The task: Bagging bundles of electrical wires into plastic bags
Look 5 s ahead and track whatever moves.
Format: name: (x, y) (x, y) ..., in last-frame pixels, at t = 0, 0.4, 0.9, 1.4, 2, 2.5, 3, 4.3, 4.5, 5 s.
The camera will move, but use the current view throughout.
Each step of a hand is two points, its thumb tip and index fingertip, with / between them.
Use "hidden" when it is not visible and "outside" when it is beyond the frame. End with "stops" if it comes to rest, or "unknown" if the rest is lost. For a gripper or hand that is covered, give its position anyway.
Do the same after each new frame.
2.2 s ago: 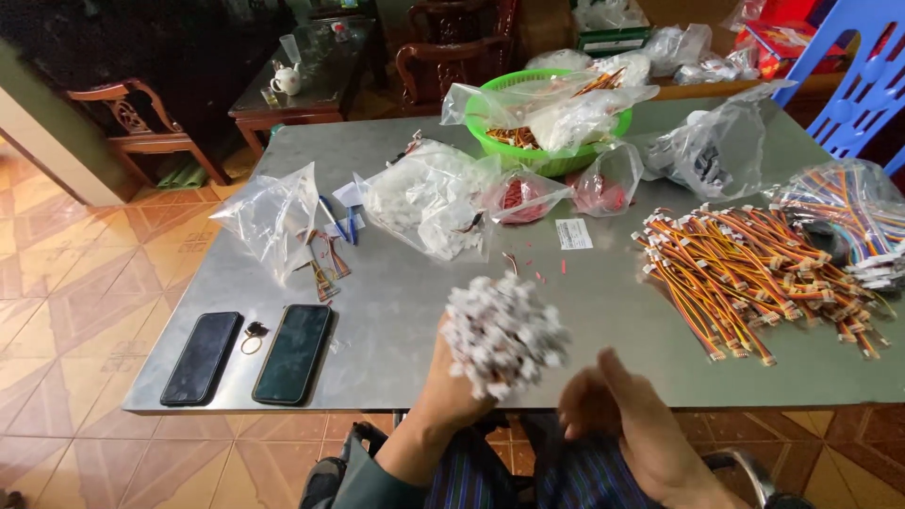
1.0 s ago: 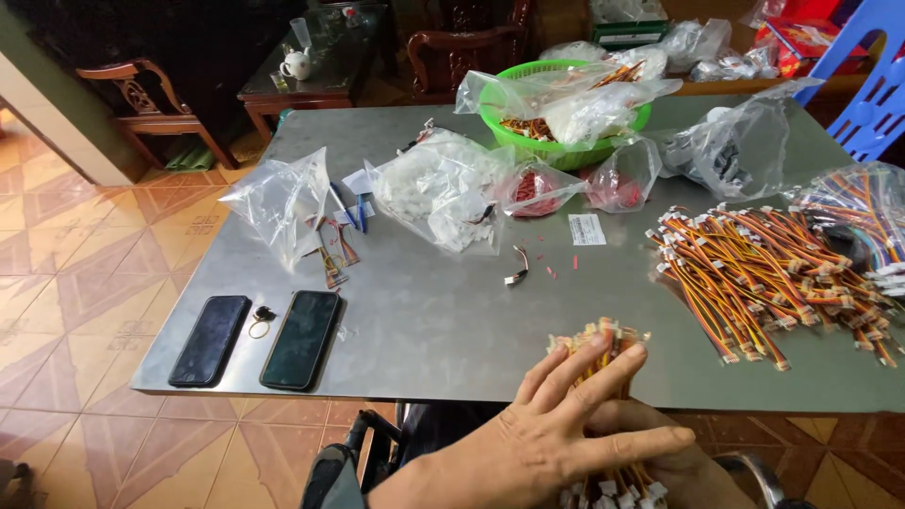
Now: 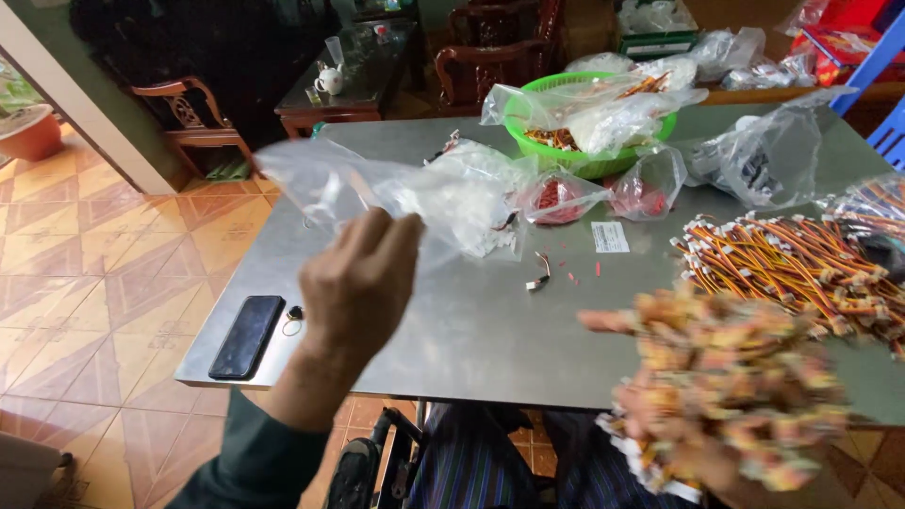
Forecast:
bundle of orange wires with white connectors: (721, 396) (573, 345) (593, 390) (652, 324) (626, 327) (629, 342) (649, 410) (643, 389) (665, 382) (649, 375)
clear plastic bag: (361, 198) (474, 269) (545, 301) (610, 278) (584, 277) (627, 299) (642, 373) (647, 354) (650, 329) (645, 314)
left hand: (415, 217)/(408, 238) (537, 258)/(538, 243) (662, 352)/(671, 342) (663, 442)/(717, 411) (715, 423)/(733, 359) outside/(794, 496) (560, 281)/(561, 290) (605, 294)/(616, 311) (597, 291)/(533, 241) (668, 394)/(649, 387)
right hand: (716, 330)/(584, 323) (561, 361)/(549, 345) (574, 373)/(561, 358) (610, 340)/(585, 300) outside/(790, 419) (604, 364)/(655, 350) (621, 416)/(599, 348) (610, 388)/(609, 353) (591, 364)/(627, 396) (615, 359)/(609, 359)

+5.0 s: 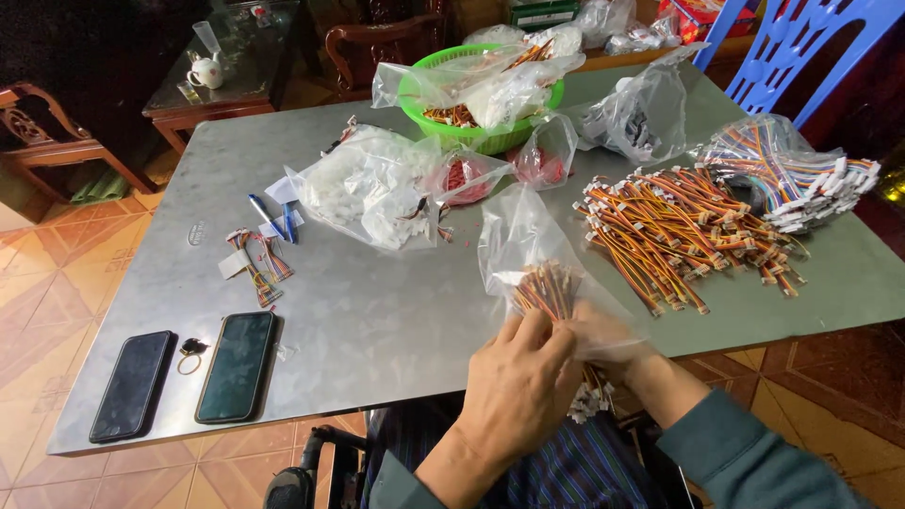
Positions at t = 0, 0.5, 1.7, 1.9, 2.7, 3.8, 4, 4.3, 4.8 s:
bundle of orange wires with white connectors: (566, 336) (569, 333) (548, 328) (550, 319) (557, 304) (506, 318) (518, 324) (536, 297) (511, 323)
clear plastic bag: (544, 283) (528, 280) (530, 299) (540, 289) (549, 265) (501, 318) (509, 324) (533, 293) (511, 320)
left hand: (578, 354)/(561, 351) (499, 369)/(501, 353) (591, 406)/(568, 386) (565, 394)/(525, 383) (526, 375)/(525, 373) (563, 360)/(544, 321) (581, 372)/(583, 338) (423, 276)/(412, 306) (522, 310)/(513, 259)
right hand: (533, 328)/(529, 329) (529, 322)/(521, 317) (505, 327)/(513, 330) (512, 319)/(521, 323) (534, 292)/(528, 301) (467, 331)/(452, 298) (490, 332)/(467, 297) (520, 306)/(520, 264) (495, 315)/(483, 308)

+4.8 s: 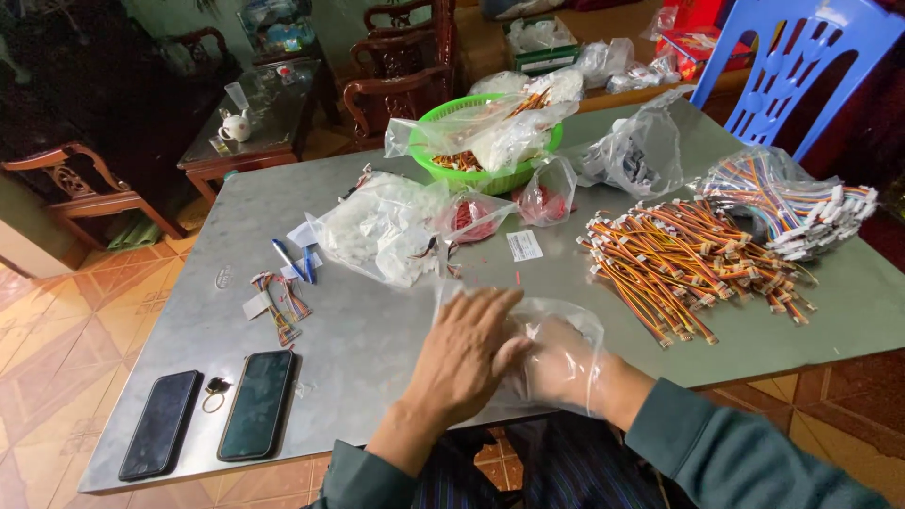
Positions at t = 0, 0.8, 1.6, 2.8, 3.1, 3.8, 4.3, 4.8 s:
bundle of orange wires with white connectors: (520, 353) (544, 360) (507, 361) (480, 265) (513, 307) (507, 320) (497, 332) (483, 355)
clear plastic bag: (520, 351) (521, 360) (501, 354) (503, 241) (549, 315) (547, 325) (537, 339) (503, 358)
left hand: (529, 340)/(519, 292) (541, 369)/(513, 305) (566, 429)/(607, 407) (441, 246)/(453, 240) (442, 320)/(427, 302) (445, 312)/(439, 284) (497, 353)/(457, 280) (491, 344)/(485, 300)
right hand: (505, 346)/(495, 339) (634, 322)/(614, 277) (562, 327)/(538, 311) (571, 160)/(565, 169) (638, 285)/(653, 277) (621, 339)/(606, 340) (536, 338)/(518, 296) (460, 342)/(442, 324)

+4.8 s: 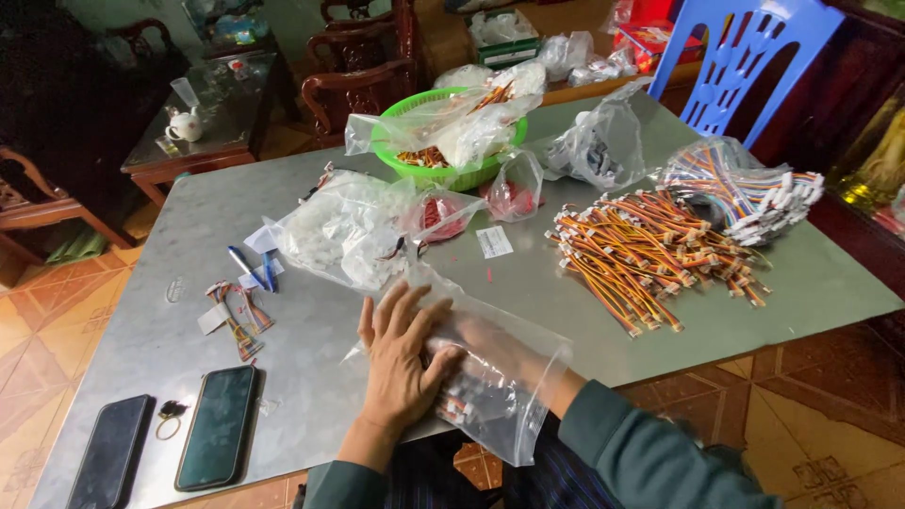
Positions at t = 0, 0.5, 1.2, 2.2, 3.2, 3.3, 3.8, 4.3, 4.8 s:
bundle of orange wires with white connectors: (452, 361) (401, 361) (382, 332) stops
clear plastic bag: (474, 361) (420, 352) (396, 337) stops
bundle of orange wires with white connectors: hidden (608, 264) (566, 287) (543, 293) (537, 268) (554, 270) (595, 245) (566, 259) (545, 267)
left hand: (461, 348)/(453, 302) (396, 306)/(403, 298) (570, 281)/(515, 271) (574, 294)/(502, 251) (554, 289)/(521, 263) (578, 296)/(546, 266) (608, 282)/(589, 215) (588, 278)/(554, 222) (558, 274)/(537, 280)
right hand: (430, 347)/(410, 329) (601, 282)/(633, 235) (589, 271)/(604, 255) (624, 263)/(610, 256) (559, 261)/(560, 275) (557, 250)/(556, 255) (541, 252)/(570, 211) (534, 274)/(566, 227) (522, 281)/(542, 222)

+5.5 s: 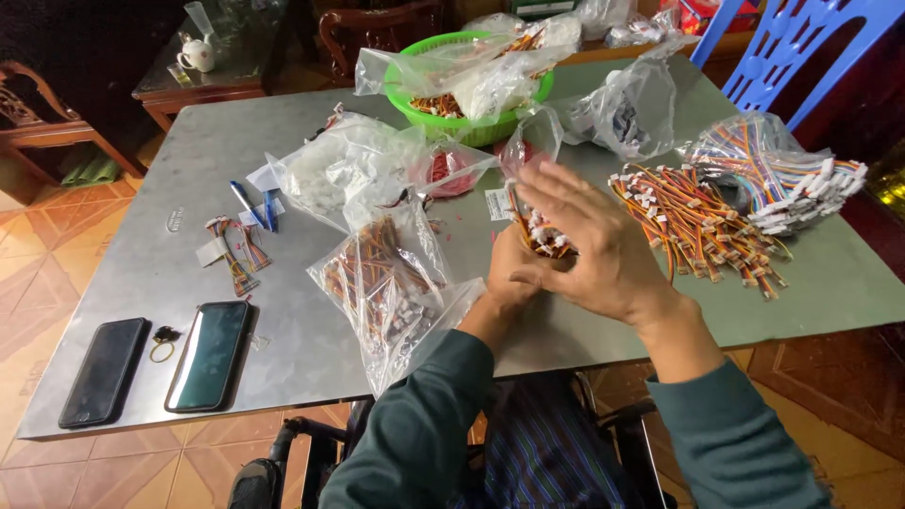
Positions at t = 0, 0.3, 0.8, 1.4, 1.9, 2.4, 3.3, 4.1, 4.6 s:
bundle of orange wires with white connectors: (543, 247) (555, 254) (569, 242) (558, 275) (509, 219) (495, 209) (456, 177) (443, 180) (426, 197)
left hand: (578, 253)/(558, 251) (556, 252)/(539, 256) (575, 273)/(560, 263) (605, 248)/(588, 242) (568, 204)/(548, 211) (505, 170)/(512, 191) (481, 144)/(484, 137) (438, 144)/(453, 143) (431, 159)/(433, 169)
right hand: (506, 275)/(516, 188) (516, 269)/(537, 187) (518, 245)/(601, 148) (530, 238)/(536, 209) (607, 230)/(615, 117) (574, 209)/(557, 162) (627, 182)/(606, 204) (561, 219)/(558, 223) (620, 185)/(606, 184)

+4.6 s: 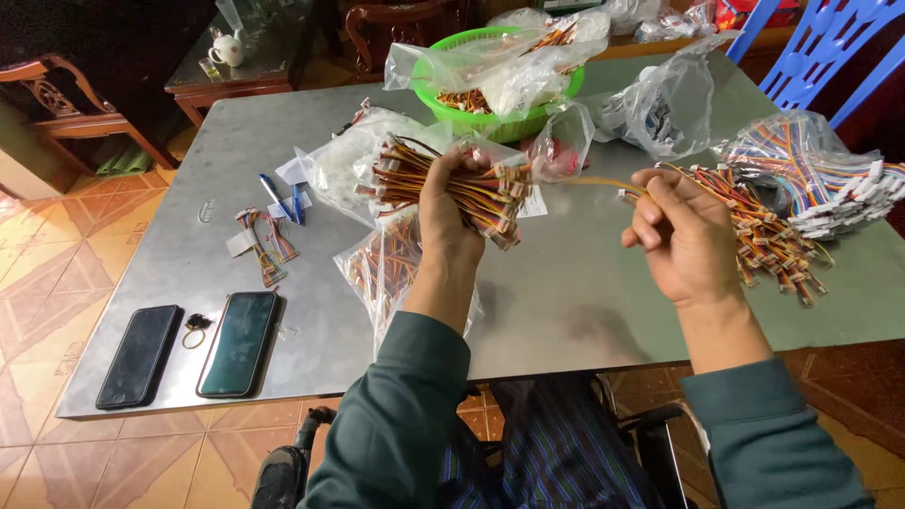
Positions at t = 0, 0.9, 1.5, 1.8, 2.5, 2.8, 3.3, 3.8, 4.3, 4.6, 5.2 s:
bundle of orange wires with white connectors: (452, 191) (511, 192) (542, 215) (534, 215) (561, 264) (562, 261) (586, 269) (598, 289) (532, 242) (510, 235) (504, 230)
left hand: (459, 153)/(460, 163) (567, 161)/(546, 162) (586, 179)/(584, 191) (595, 183)/(584, 197) (606, 275)/(592, 245) (620, 267)/(601, 237) (618, 275)/(612, 253) (642, 349)/(625, 318) (570, 244)/(557, 257) (560, 239)/(549, 244) (541, 221)/(549, 199)
right hand: (653, 181)/(638, 180) (662, 198)/(649, 150) (708, 201)/(635, 181) (663, 191)/(612, 171) (620, 260)/(619, 147) (522, 305)/(548, 175) (550, 278)/(615, 150) (558, 249)/(579, 211) (580, 274)/(590, 242) (598, 260)/(593, 254) (573, 249)/(578, 248)

